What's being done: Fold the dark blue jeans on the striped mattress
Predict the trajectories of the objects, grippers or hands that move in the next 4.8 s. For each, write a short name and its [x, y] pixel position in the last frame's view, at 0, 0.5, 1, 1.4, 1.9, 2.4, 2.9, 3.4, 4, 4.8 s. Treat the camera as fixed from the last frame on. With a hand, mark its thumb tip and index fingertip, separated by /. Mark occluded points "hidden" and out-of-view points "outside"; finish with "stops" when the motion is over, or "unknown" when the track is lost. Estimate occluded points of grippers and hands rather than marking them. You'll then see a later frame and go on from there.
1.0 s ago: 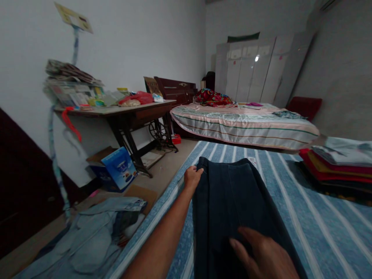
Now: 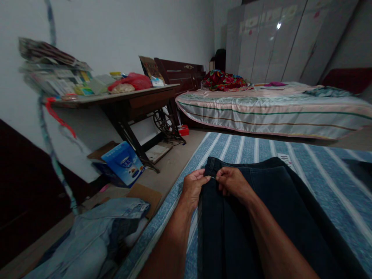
left hand: [213, 178]/[209, 171] [212, 180]/[211, 170] [213, 178]/[211, 171] [212, 179]/[211, 172] [216, 180]/[214, 174] [215, 177]/[214, 174] [215, 173]/[213, 176] [215, 174]/[209, 182] [219, 193]/[219, 188] [214, 177]/[214, 178]
right hand: [217, 177]/[216, 178] [217, 178]/[217, 179] [217, 179]/[217, 180] [217, 179]/[217, 180] [220, 177]/[219, 175] [223, 184]/[226, 187] [236, 186]/[236, 188] [236, 185]/[239, 186] [235, 184]/[238, 186] [233, 184]/[234, 184]

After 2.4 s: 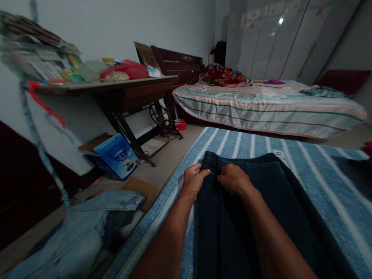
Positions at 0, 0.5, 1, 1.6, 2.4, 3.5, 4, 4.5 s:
left hand: [211, 171]/[210, 169] [212, 168]/[209, 170] [212, 168]/[205, 176] [216, 186]/[215, 182] [211, 171]/[211, 172] [208, 164]/[208, 169] [206, 166]/[205, 160] [205, 165]/[210, 156]
right hand: [219, 178]/[222, 181] [232, 180]/[232, 182] [232, 179]/[234, 180] [231, 178]/[234, 180] [229, 178]/[230, 178] [227, 177]/[226, 178] [225, 177]/[224, 178] [223, 177]/[222, 178]

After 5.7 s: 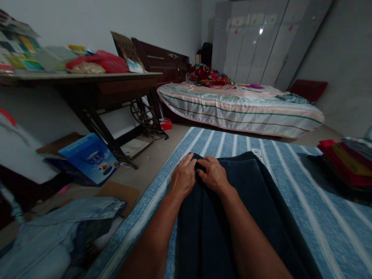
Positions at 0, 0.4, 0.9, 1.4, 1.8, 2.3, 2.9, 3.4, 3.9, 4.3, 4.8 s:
dark blue jeans: [235, 215] [235, 216] [237, 216] [236, 238] stops
left hand: [192, 167]/[196, 160] [193, 169]/[195, 160] [192, 172]/[194, 160] [194, 170]/[195, 159] [195, 173]/[194, 160] [202, 212]/[199, 193] [201, 249]/[201, 220] [203, 250]/[202, 221] [203, 250]/[202, 222] stops
right hand: [199, 170]/[196, 164] [198, 171]/[197, 165] [196, 169]/[197, 163] [204, 187]/[207, 172] outside outside outside outside unknown

